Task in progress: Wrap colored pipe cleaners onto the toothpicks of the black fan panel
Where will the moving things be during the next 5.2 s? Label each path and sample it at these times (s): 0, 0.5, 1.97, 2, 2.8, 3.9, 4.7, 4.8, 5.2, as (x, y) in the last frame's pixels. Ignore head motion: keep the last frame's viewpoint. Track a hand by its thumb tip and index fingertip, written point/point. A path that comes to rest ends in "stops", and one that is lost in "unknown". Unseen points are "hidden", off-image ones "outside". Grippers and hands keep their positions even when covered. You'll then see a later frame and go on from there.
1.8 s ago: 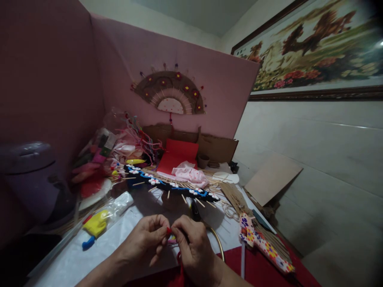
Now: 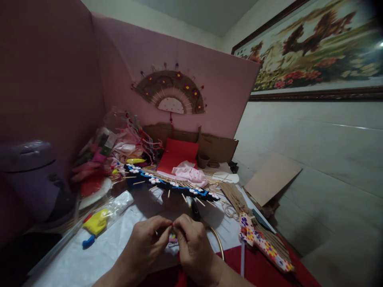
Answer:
left hand: (170, 228)/(175, 230) (168, 227)/(174, 231) (174, 222)/(170, 232) (174, 222)/(170, 232) (176, 223)/(171, 227) (173, 222)/(171, 230) (171, 218)/(169, 225) (170, 218)/(169, 226) (173, 224)/(168, 235)

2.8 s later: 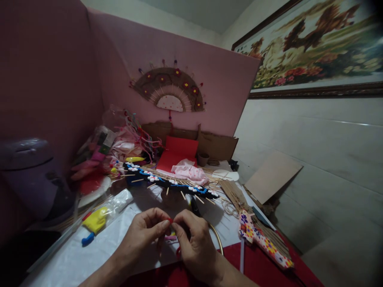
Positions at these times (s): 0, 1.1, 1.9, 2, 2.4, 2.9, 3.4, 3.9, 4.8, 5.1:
long red pipe cleaner: (178, 251) (178, 252) (176, 254) (176, 254) (177, 254) (178, 253) (178, 254) (170, 223) (176, 253) (177, 254)
left hand: (174, 221)/(170, 225) (172, 219)/(170, 228) (170, 216)/(168, 223) (169, 216)/(167, 223) (172, 222)/(167, 232) (171, 227)/(167, 234) (168, 214)/(165, 224) (171, 217)/(167, 224) (170, 218)/(169, 221) (170, 218)/(167, 221)
right hand: (177, 224)/(175, 233) (179, 222)/(174, 228) (175, 227)/(171, 232) (174, 229)/(169, 232) (176, 229)/(171, 233) (176, 224)/(175, 231) (171, 225)/(174, 235) (172, 230)/(170, 236) (173, 227)/(171, 234) (174, 226)/(169, 225)

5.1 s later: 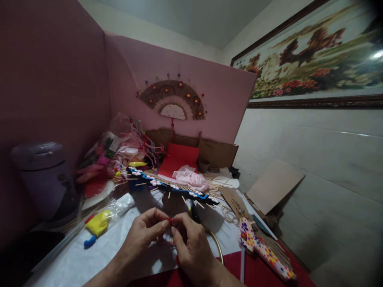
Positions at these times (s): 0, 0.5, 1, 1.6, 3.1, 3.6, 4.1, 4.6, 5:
left hand: (171, 222)/(168, 225) (174, 222)/(170, 226) (177, 227)/(172, 233) (175, 224)/(170, 231) (177, 228)/(171, 235) (175, 233)/(174, 239) (172, 234)/(172, 240) (175, 232)/(176, 234) (179, 229)/(169, 234)
right hand: (175, 230)/(171, 228) (176, 227)/(172, 231) (178, 229)/(174, 234) (177, 228)/(170, 233) (174, 221)/(177, 230) stops

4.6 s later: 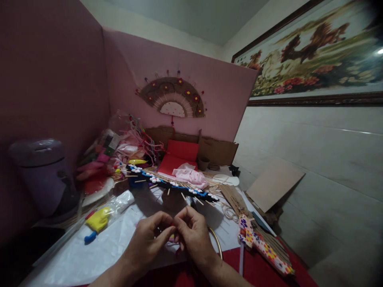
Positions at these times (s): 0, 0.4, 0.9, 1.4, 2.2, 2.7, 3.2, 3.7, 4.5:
long red pipe cleaner: (178, 251) (178, 251) (178, 251) (178, 243) (185, 239) (194, 255) (195, 258) (193, 275) (162, 232)
gold-handled scissors: (209, 230) (209, 230) (209, 230) (209, 230) (200, 234) (211, 250) (211, 256) (205, 257) (210, 261)
left hand: (174, 228)/(175, 230) (178, 225)/(168, 230) (174, 218)/(171, 221) (176, 223)/(169, 226) (168, 217)/(166, 214) (172, 224)/(169, 222) (187, 247)/(197, 245) (182, 239)/(187, 240) (172, 218)/(176, 221)
right hand: (173, 215)/(176, 224) (173, 217)/(177, 226) (174, 215)/(176, 223) (174, 216)/(175, 226) (206, 253)/(202, 230) (211, 276)/(209, 252) (212, 272)/(204, 251) (211, 276)/(202, 254) outside/(211, 267)

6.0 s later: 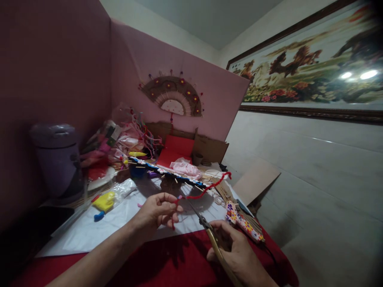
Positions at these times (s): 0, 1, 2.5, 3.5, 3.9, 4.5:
long red pipe cleaner: (203, 192) (203, 201) (198, 192) stops
small coiled red pipe cleaner piece: hidden hidden (166, 210) (171, 198) (171, 195) (173, 199)
gold-handled scissors: (209, 230) (201, 228) (185, 227) (175, 221) (173, 217) (173, 217)
left hand: (180, 205)/(175, 201) (177, 205)/(174, 204) (168, 205)/(166, 208) (174, 196)/(174, 197) (172, 194)/(170, 197) (174, 198)/(172, 199)
right hand: (209, 252)/(206, 231) (201, 262)/(200, 226) (173, 237)/(185, 227) (179, 213)/(175, 208) (176, 193)/(175, 200) (176, 202)/(173, 204)

